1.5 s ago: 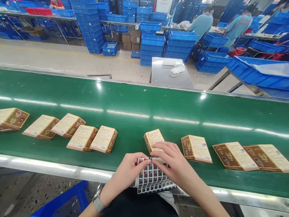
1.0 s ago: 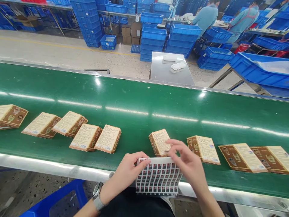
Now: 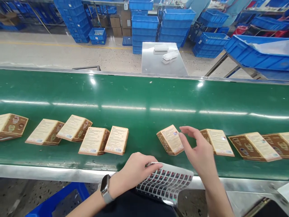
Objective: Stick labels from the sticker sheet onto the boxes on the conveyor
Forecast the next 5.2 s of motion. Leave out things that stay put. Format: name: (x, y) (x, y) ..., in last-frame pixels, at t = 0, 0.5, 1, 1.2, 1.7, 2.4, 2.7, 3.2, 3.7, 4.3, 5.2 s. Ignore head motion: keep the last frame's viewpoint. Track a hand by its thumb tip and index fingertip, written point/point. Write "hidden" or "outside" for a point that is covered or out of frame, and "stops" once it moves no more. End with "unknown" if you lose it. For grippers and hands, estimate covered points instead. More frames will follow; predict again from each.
sticker sheet: (166, 182) (150, 177) (145, 182) (141, 180) (138, 189) (135, 189) (132, 191) (142, 188) (150, 187) (153, 185) (163, 186)
left hand: (161, 164)/(158, 171) (142, 161)/(142, 168) (139, 163)/(141, 170) (136, 161)/(136, 170) (140, 172)/(138, 175) (134, 174)/(133, 178) (136, 172)/(137, 177) (141, 172)/(138, 176) (157, 175)/(152, 178) (142, 171)/(139, 176) (171, 165)/(167, 166)
right hand: (177, 136)/(177, 131) (153, 162)/(149, 155) (148, 161)/(144, 156) (150, 164)/(146, 167) (154, 134)/(154, 134) (157, 139)/(163, 135) (141, 167)/(137, 160) (155, 151)/(156, 154) (170, 137)/(172, 141) (185, 135)/(191, 131) (185, 170)/(183, 168)

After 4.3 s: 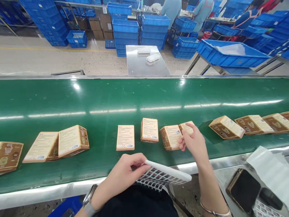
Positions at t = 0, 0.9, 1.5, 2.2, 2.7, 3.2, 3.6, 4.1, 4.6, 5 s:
sticker sheet: (162, 175) (171, 174) (183, 155) (177, 154) (180, 159) (185, 155) (212, 154) (210, 162) (197, 157) (196, 159)
left hand: (150, 166)/(148, 171) (174, 155)/(171, 157) (187, 142)/(183, 146) (190, 139)/(187, 142) (197, 140)/(194, 139) (204, 138)/(202, 138) (219, 146)/(214, 149) (211, 145)/(207, 147) (210, 144)/(206, 144) (209, 142)/(209, 142)
right hand: (180, 129)/(183, 125) (186, 156)/(184, 155) (199, 143)/(196, 144) (205, 117)/(201, 120) (206, 114)/(203, 116) (211, 114)/(211, 115) (226, 117)/(217, 115) (228, 142)/(221, 142) (226, 117)/(220, 121) (221, 117)/(222, 120)

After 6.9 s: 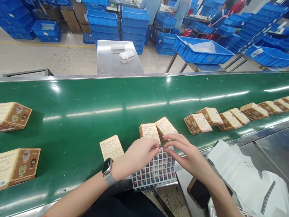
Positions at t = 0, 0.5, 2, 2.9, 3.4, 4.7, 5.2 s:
sticker sheet: (154, 169) (161, 168) (182, 175) (180, 160) (203, 188) (183, 160) (199, 165)
left hand: (160, 148)/(154, 156) (173, 151)/(170, 150) (179, 148)/(176, 152) (190, 141)/(191, 140) (203, 162)/(199, 164) (189, 145)/(187, 147) (204, 152)/(198, 154)
right hand: (168, 149)/(165, 150) (180, 120)/(178, 120) (195, 150)/(193, 152) (197, 117)/(197, 119) (209, 145)/(198, 139) (201, 123)/(196, 123) (213, 120)/(213, 118)

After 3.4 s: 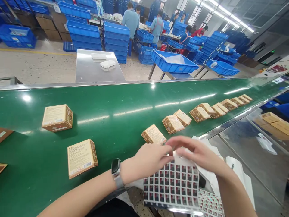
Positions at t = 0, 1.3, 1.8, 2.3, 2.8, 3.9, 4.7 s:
sticker sheet: (172, 183) (163, 161) (173, 162) (148, 185) (135, 187) (86, 198) outside
brown and cream box: (57, 118) (57, 118) (57, 118) (57, 118) (57, 118) (98, 144) (37, 194)
brown and cream box: (5, 134) (5, 134) (5, 134) (5, 134) (5, 134) (5, 134) (106, 134)
brown and cream box: hidden (42, 160) (42, 160) (42, 160) (42, 160) (73, 154) (71, 167)
left hand: (172, 158)/(170, 161) (167, 146)/(165, 148) (176, 149)/(172, 152) (147, 161)/(143, 166) (138, 165)/(137, 168) (79, 183)/(78, 187) (72, 205)/(73, 206)
right hand: (174, 143)/(168, 138) (174, 124)/(172, 125) (181, 121)/(182, 119) (157, 162)/(153, 162) (146, 131)/(145, 132) (111, 145)/(119, 124) (116, 132)/(119, 122)

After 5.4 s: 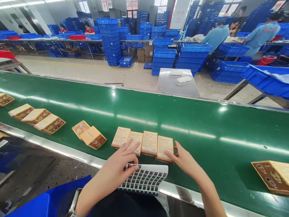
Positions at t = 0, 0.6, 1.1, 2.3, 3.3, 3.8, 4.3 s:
sticker sheet: (144, 179) (173, 180) (184, 190) (203, 178) (225, 189) (221, 185) (230, 195)
brown and cream box: (165, 148) outside stops
brown and cream box: (135, 143) (152, 142) stops
brown and cream box: (121, 137) (135, 138) stops
left hand: (138, 166)/(136, 170) (173, 168)/(171, 168) (180, 173)/(178, 176) (196, 157)/(197, 163) (211, 167)/(208, 169) (213, 163)/(207, 170) (223, 176)/(227, 176)
right hand: (167, 150)/(169, 143) (185, 163)/(175, 161) (202, 147)/(199, 148) (209, 162)/(201, 160) (224, 153)/(221, 150) (227, 166)/(219, 164) (234, 153)/(235, 160)

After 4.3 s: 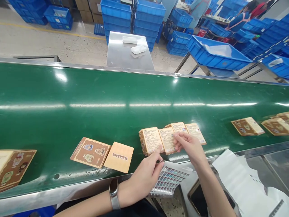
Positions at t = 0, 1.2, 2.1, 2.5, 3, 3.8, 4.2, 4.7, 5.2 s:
sticker sheet: (168, 179) (191, 207) outside outside (137, 212) (121, 214) outside outside outside
brown and cream box: (119, 157) (119, 157) (119, 157) (119, 157) (184, 151) (154, 134) (124, 151) (94, 147) (94, 147)
brown and cream box: (91, 153) (91, 153) (91, 153) (144, 154) (132, 146) (132, 146) (101, 157) (77, 147) (77, 147)
brown and cream box: (14, 169) (14, 169) (14, 169) (14, 169) (14, 169) (14, 169) (63, 173) (47, 153) (47, 153)
left hand: (164, 162)/(167, 159) (182, 182)/(178, 186) (161, 206)/(164, 208) outside (135, 194)/(138, 197) (118, 193)/(120, 192) (77, 203)/(83, 198) outside (87, 182)/(88, 185)
right hand: (172, 134)/(174, 138) (193, 156)/(190, 161) (182, 129)/(187, 119) (150, 155)/(129, 149) (189, 158)/(170, 122) (152, 133)/(143, 120) (117, 149)/(120, 132) (60, 216)/(65, 183) (97, 183)/(97, 186)

